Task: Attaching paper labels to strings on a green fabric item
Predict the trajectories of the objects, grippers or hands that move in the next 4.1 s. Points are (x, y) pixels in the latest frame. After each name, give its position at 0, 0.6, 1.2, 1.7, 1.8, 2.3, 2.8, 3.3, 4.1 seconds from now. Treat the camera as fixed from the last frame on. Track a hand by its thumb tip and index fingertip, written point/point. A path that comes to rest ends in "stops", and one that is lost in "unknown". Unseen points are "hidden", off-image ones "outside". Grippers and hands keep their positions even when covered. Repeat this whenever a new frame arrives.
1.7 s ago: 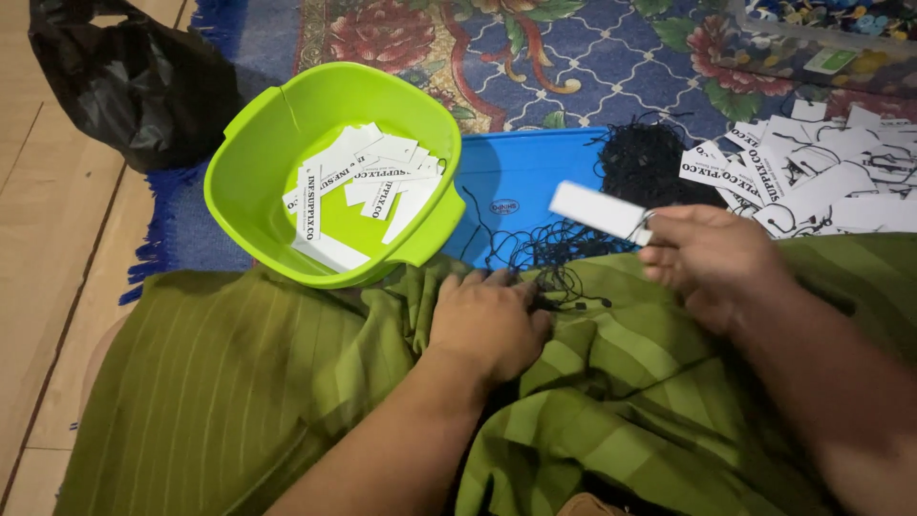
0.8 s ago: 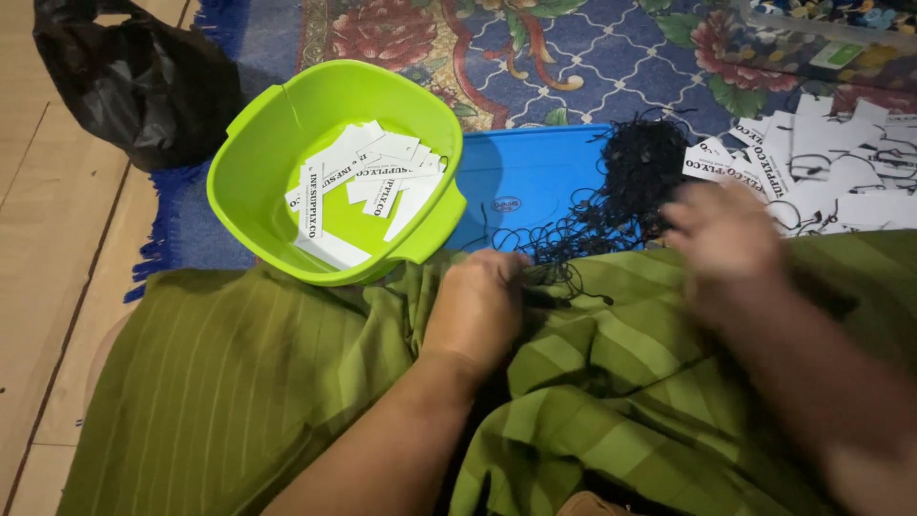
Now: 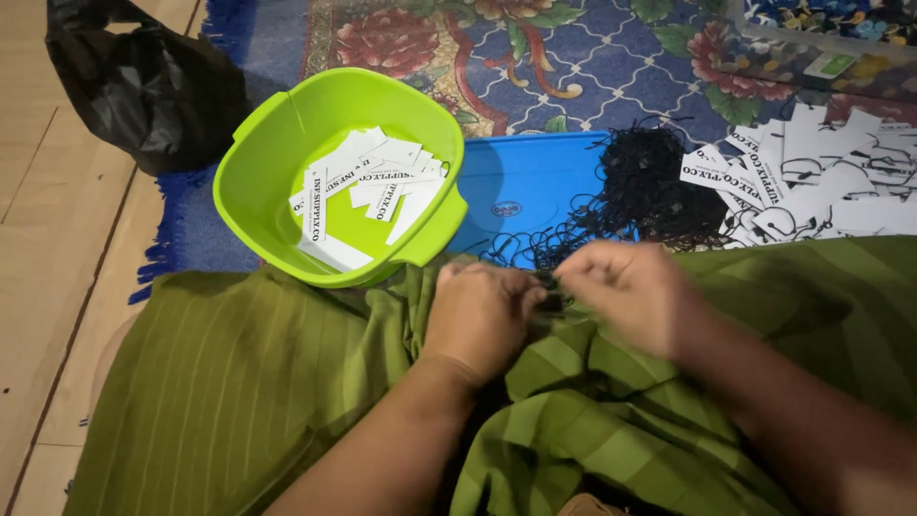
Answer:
white printed paper label: hidden hidden hidden hidden hidden (404, 152) (560, 224) (576, 256) (586, 296)
white printed paper label: hidden hidden hidden hidden hidden (430, 181) (417, 211) stops
thin black string: (547, 287) (557, 290) (557, 259) (568, 247) (569, 249) (571, 251) (586, 229) (592, 229) (562, 244)
left hand: (540, 294)/(538, 295) (547, 300)/(545, 301) (516, 227)/(498, 242) (418, 231)/(391, 224) (428, 233)/(399, 232) (400, 194)/(387, 199) (551, 266)/(550, 212) (574, 302)/(587, 228) (555, 255)/(548, 266)
right hand: (573, 283)/(562, 283) (564, 313)/(521, 268) (572, 265)/(564, 261) (581, 260)/(576, 252) (582, 260)/(574, 253) (584, 264)/(575, 259) (600, 239)/(591, 233) (608, 243)/(599, 237) (580, 259)/(564, 247)

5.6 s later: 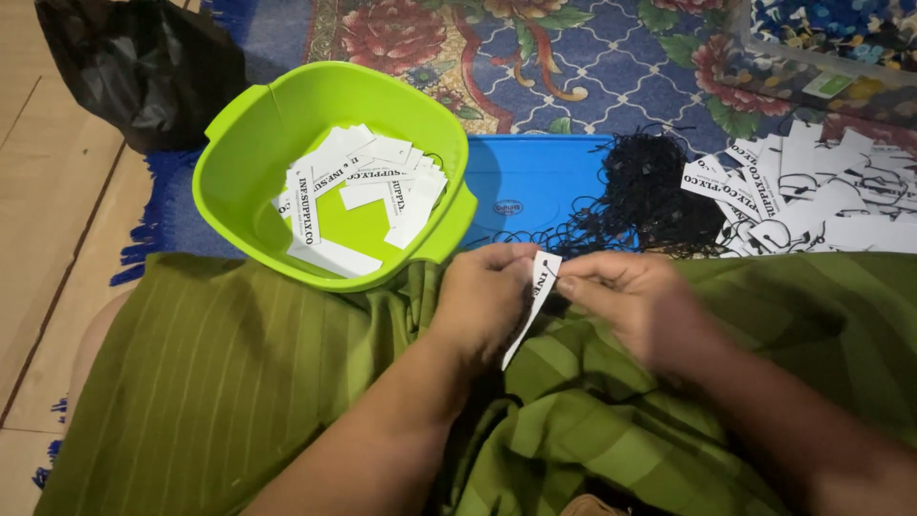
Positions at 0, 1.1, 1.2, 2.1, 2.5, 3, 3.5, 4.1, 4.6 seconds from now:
white printed paper label: (533, 305) (562, 270) (564, 258) (558, 264) (555, 266) (555, 275) (555, 283) (562, 266) (557, 293)
thin black string: (553, 274) hidden hidden hidden (560, 253) (564, 253) stops
left hand: (540, 263)/(547, 258) (578, 270)/(578, 279) (569, 264)/(574, 274) (564, 255)/(573, 265) (540, 242)/(550, 260) (578, 256)/(582, 289) (551, 241)/(561, 263) (558, 247)/(558, 258) (562, 249)/(560, 258)
right hand: (568, 290)/(551, 278) (582, 270)/(577, 266) (583, 272)/(578, 266) (572, 272)/(569, 270) (569, 269)/(568, 268) (571, 274)/(565, 272) (576, 265)/(572, 265) (574, 278)/(564, 273) (574, 269)/(577, 258)

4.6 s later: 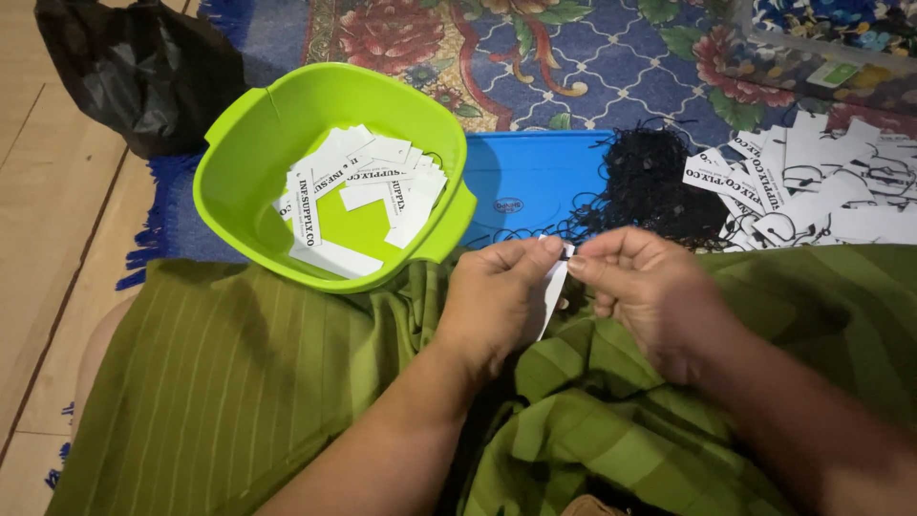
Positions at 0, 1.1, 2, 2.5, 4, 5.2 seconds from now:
white printed paper label: (555, 290) (743, 148) (867, 163) stops
white printed paper label: (415, 209) (415, 209) (415, 209) (415, 209) (415, 209) (426, 194)
thin black string: (566, 255) (790, 182) hidden hidden hidden hidden
left hand: (561, 245)/(560, 253) (544, 276)/(532, 257) (574, 303)/(571, 263) (544, 271)/(551, 279) (550, 229)/(535, 241) (419, 230)/(399, 203)
right hand: (573, 264)/(576, 254) (776, 203)/(760, 192) (579, 279)/(570, 282) (623, 255)/(621, 202) (576, 261)/(566, 247) (578, 276)/(569, 273)

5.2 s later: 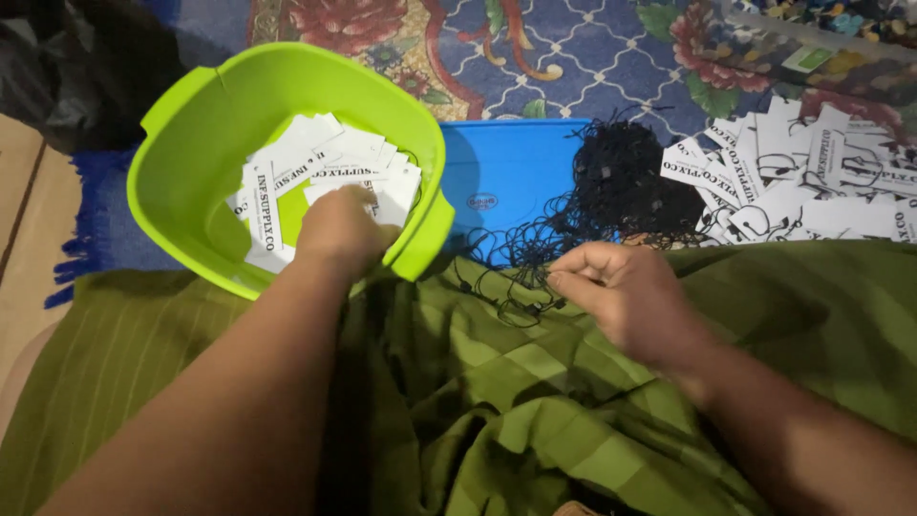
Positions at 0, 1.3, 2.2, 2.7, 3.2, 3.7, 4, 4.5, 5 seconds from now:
white printed paper label: (397, 196) (553, 264) (581, 329) (599, 347) (585, 341) (508, 326) (531, 288) (542, 284) (543, 280)
thin black string: (546, 274) (555, 274) (545, 275) (538, 279) (530, 282) (524, 285) (535, 281) (544, 270) (546, 263)
left hand: (391, 234)/(368, 206) (547, 276)/(552, 267) (530, 283)/(539, 286) (554, 265)/(548, 255) (566, 283)/(573, 274) (506, 272)/(511, 274) (533, 268)/(534, 273) (541, 254)/(544, 284) (559, 258)/(569, 287)

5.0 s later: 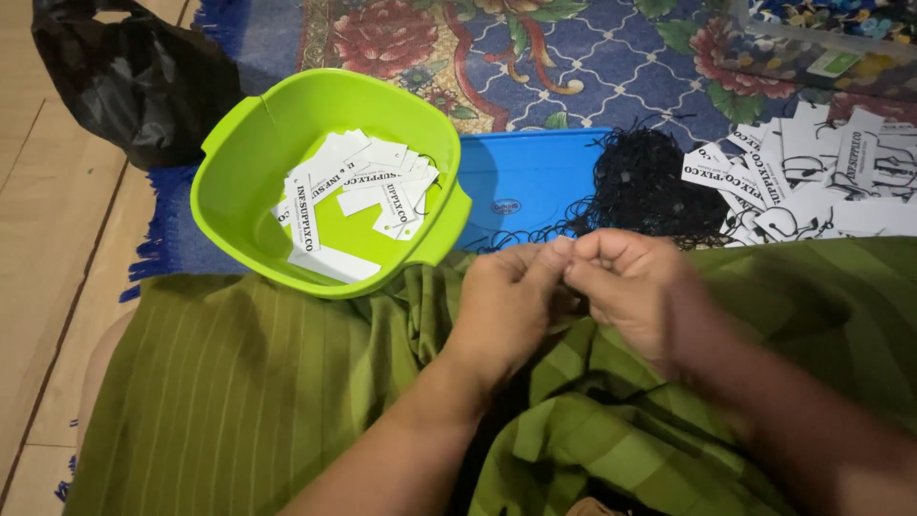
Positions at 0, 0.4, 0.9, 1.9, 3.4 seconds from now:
white printed paper label: (548, 266) (547, 263) hidden hidden (570, 271)
thin black string: (554, 254) (555, 248) hidden hidden (574, 250)
left hand: (564, 247)/(577, 276) (539, 241)/(549, 263) (552, 232)/(568, 267) (564, 240)/(569, 255) (560, 243)/(561, 247)
right hand: (560, 267)/(554, 270) (570, 263)/(561, 265) (561, 264)/(553, 267) (562, 264)/(557, 269) (578, 264)/(572, 253)

